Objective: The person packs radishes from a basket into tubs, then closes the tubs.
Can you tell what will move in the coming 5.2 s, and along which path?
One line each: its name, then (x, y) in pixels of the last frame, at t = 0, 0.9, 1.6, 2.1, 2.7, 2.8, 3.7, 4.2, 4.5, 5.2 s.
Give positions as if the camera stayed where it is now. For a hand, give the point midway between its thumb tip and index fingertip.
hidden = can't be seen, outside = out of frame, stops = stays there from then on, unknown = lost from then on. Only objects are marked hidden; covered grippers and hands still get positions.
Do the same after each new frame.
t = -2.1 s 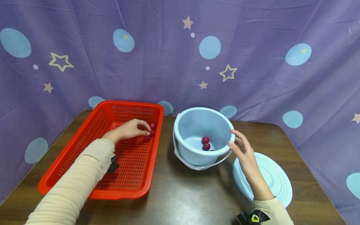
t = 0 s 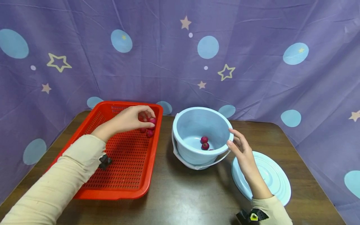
red radish: (152, 121) (175, 119) (182, 125) (190, 136) stops
left hand: (150, 122) (172, 120) (179, 125) (171, 118) (156, 116) (153, 116) (134, 116) (134, 123) (134, 123) (138, 120)

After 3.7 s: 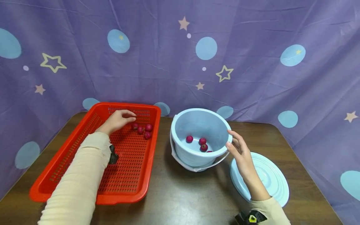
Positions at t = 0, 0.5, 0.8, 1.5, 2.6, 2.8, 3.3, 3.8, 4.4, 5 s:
red radish: (134, 126) (134, 126) (136, 127) (137, 122) (153, 116) (157, 115) (171, 116) (184, 120) (197, 130) (201, 139)
left hand: (132, 118) (131, 124) (132, 125) (135, 122) (151, 117) (155, 116) (168, 117) (181, 121) (195, 131) (199, 140)

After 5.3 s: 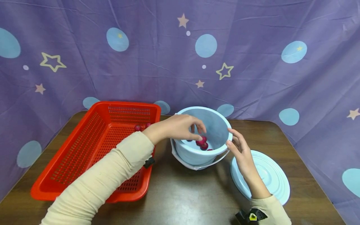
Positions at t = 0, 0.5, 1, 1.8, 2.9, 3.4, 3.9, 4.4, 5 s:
red radish: (138, 128) (138, 128) (138, 128) (138, 128) (137, 128) (139, 125) (142, 116) (147, 112) (162, 117)
left hand: (199, 137) (183, 125) (160, 120) (143, 119) (137, 129) (137, 125) (140, 117) (145, 113) (160, 118)

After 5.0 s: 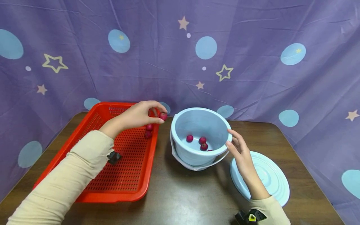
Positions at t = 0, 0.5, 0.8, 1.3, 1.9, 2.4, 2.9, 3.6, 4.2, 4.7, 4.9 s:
red radish: (163, 116) (176, 119) (180, 124) (199, 146) stops
red radish: (148, 134) (148, 134) (148, 134) (148, 134) (148, 134) (148, 134) (148, 134) (148, 133) (148, 128) (150, 117) (154, 115)
left hand: (161, 118) (173, 121) (177, 126) (177, 127) (160, 118) (150, 122) (147, 130) (145, 133) (144, 128) (146, 118) (150, 117)

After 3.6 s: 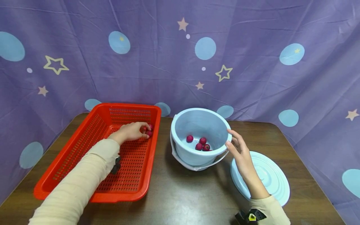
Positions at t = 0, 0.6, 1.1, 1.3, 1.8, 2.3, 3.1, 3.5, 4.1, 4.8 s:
red radish: (148, 134) (148, 128) (150, 117) (154, 115) (167, 114) (182, 120) hidden hidden hidden hidden
left hand: (146, 133) (144, 128) (146, 118) (150, 117) (163, 116) (177, 122) (174, 119) (163, 117) (151, 117) (146, 124)

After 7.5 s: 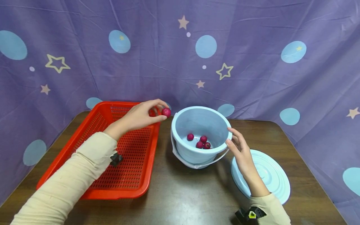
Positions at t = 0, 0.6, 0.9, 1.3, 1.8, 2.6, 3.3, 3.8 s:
red radish: (166, 112) (179, 121) hidden hidden hidden hidden hidden hidden
left hand: (164, 113) (176, 122) (175, 123) (177, 123) (189, 127) (223, 177) (229, 175) (232, 170)
right hand: (224, 134) (224, 134) (224, 134) (224, 134) (234, 132) (260, 164) (281, 178) (281, 181)

